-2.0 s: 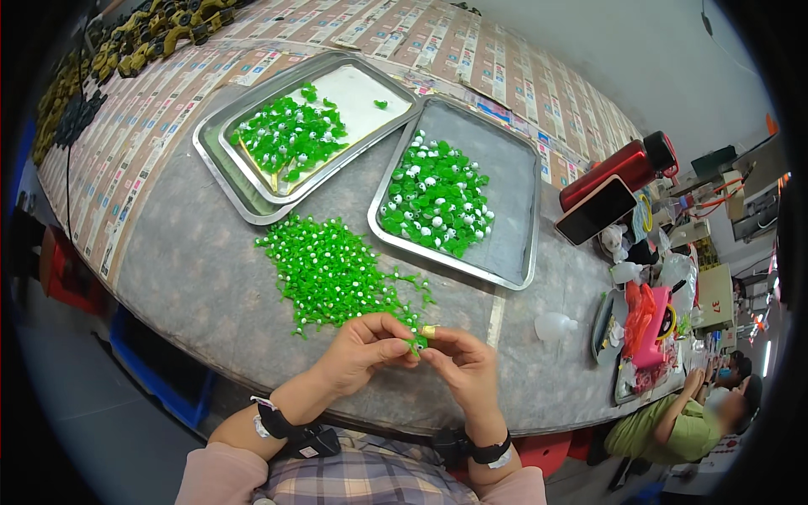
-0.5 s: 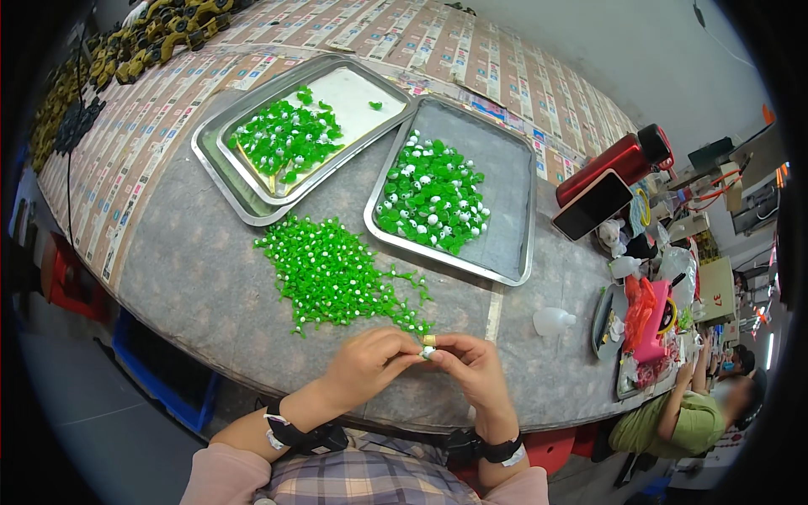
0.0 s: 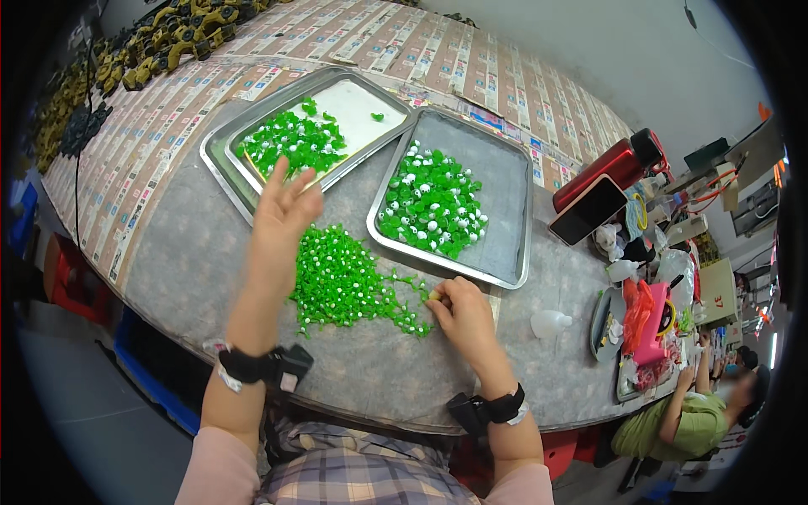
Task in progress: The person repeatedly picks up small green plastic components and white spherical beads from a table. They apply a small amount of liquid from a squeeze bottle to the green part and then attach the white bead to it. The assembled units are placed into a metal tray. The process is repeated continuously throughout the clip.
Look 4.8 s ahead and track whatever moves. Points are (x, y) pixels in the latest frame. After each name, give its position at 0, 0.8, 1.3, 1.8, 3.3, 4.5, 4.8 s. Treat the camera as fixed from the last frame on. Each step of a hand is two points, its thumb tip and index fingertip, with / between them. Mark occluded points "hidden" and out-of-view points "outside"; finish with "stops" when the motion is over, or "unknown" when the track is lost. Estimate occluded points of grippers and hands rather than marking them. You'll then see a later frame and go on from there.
translucent squeeze bottle: (549, 323) (549, 323) (517, 342) (488, 347) (552, 312) (539, 324) (539, 324)
small green plastic stem: (428, 295) (417, 338) (411, 338) hidden (408, 333) (409, 330) (411, 327)
white bead with green leaf: hidden hidden hidden hidden hidden (465, 283) (427, 330)
left hand: (316, 192)/(302, 167) (410, 339)/(423, 329) (400, 332)/(404, 330) unknown
right hand: (435, 304)/(441, 299) (539, 333)/(562, 313) (513, 361)/(533, 324) (459, 367)/(503, 331) (550, 320)/(565, 308) (465, 295)/(471, 279) (430, 339)/(436, 321)

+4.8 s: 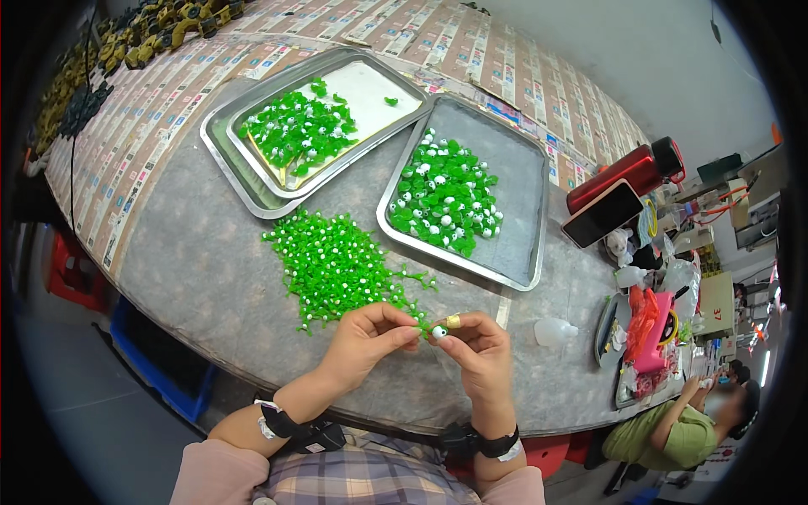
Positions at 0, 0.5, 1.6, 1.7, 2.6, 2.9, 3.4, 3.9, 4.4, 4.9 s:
translucent squeeze bottle: (553, 332) (553, 332) (553, 332) (553, 332) (560, 345) (525, 362) (504, 358) (509, 351) (515, 358) (567, 342)
left hand: (410, 330)/(414, 325) (421, 346)/(420, 338) (432, 343)/(438, 328) (434, 352)/(441, 339) (414, 331)/(419, 326) (414, 333)/(417, 330) (416, 334)/(418, 331) (416, 332)/(416, 333) (417, 336)/(416, 328) (414, 334)/(415, 325)
right hand: (441, 341)/(449, 323) (442, 346)/(442, 325) (446, 345)/(454, 336) (454, 356)/(459, 347) (561, 371)/(578, 322) (501, 383)/(544, 335) (460, 368)/(513, 334) (472, 362)/(524, 330) (488, 369)/(528, 336) (571, 343)/(588, 325)

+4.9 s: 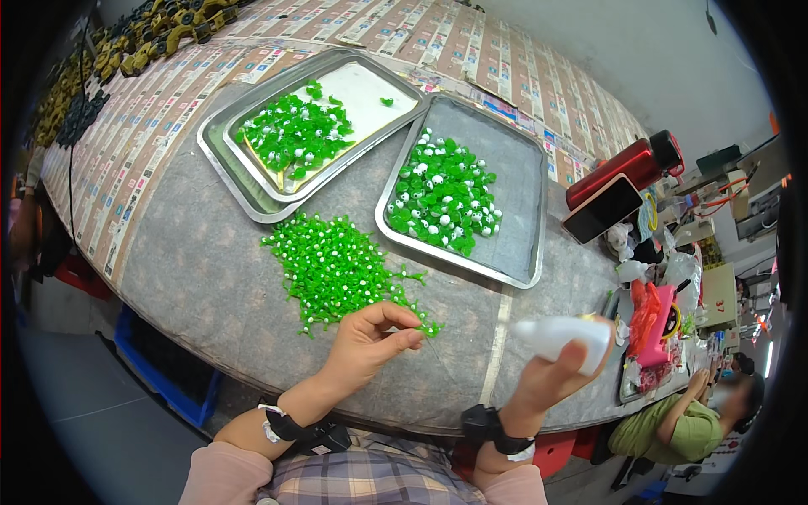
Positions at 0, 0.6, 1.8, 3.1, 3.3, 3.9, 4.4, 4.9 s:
small green plastic stem: (424, 332) (422, 327) (429, 337) (432, 343) (386, 274) hidden hidden hidden
white bead with green leaf: hidden hidden (440, 341) (438, 345) (393, 269) hidden hidden hidden
left hand: (415, 335)/(415, 326) (410, 329)/(412, 320) (417, 340)/(425, 329) (424, 350)/(423, 342) (381, 279)/(381, 274) (428, 353)/(434, 339) (425, 359)/(430, 345) (414, 342)/(419, 337)
right hand: (572, 341)/(589, 323) (585, 336)/(609, 326) (442, 347)/(443, 328) (446, 348)/(440, 333) (476, 319)/(479, 308) (444, 355)/(448, 344) (600, 339)/(613, 334) (568, 357)/(584, 322)

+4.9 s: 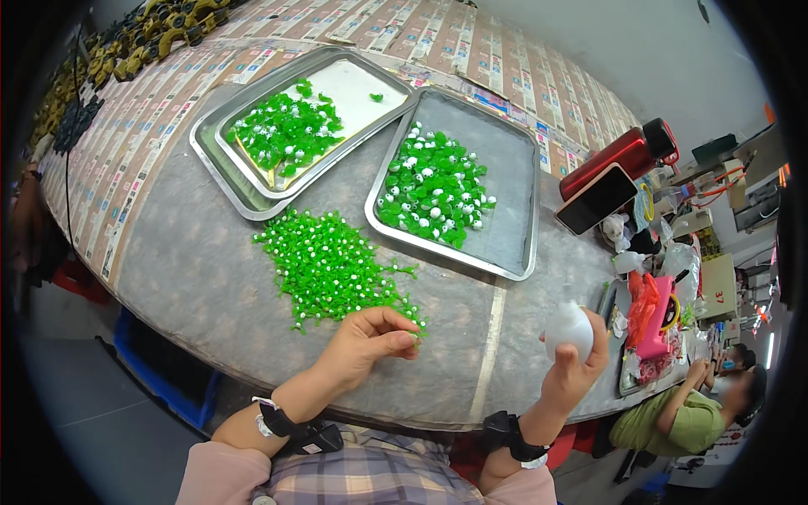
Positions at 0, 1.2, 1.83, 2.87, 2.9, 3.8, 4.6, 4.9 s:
translucent squeeze bottle: (568, 332) (505, 349) (508, 353) (567, 321) stops
white bead with green leaf: hidden hidden hidden hidden hidden (450, 301) (431, 332) (427, 333)
right hand: (563, 348)/(579, 312) (484, 358)/(524, 324) (498, 361)/(527, 330) (564, 321)/(579, 307) (563, 323)/(579, 309) (452, 312)/(450, 291) (438, 340)/(442, 321) (432, 343)/(435, 323)

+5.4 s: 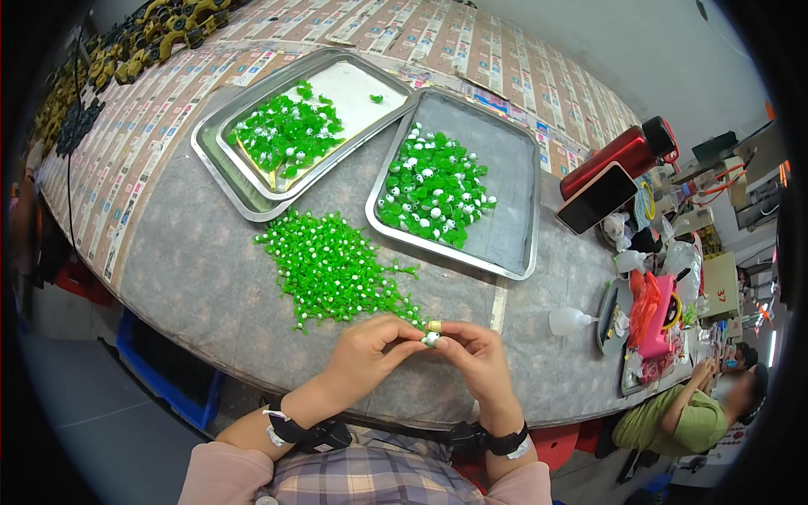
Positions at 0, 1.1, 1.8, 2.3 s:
translucent squeeze bottle: (567, 321) (567, 321) (575, 316) (523, 342)
left hand: (416, 345)/(414, 338) (417, 329)/(431, 321) (412, 333)/(422, 323) (408, 331)/(410, 330)
right hand: (440, 341)/(431, 326) (432, 330)/(438, 325) (561, 315)/(575, 299) (519, 359)/(545, 317)

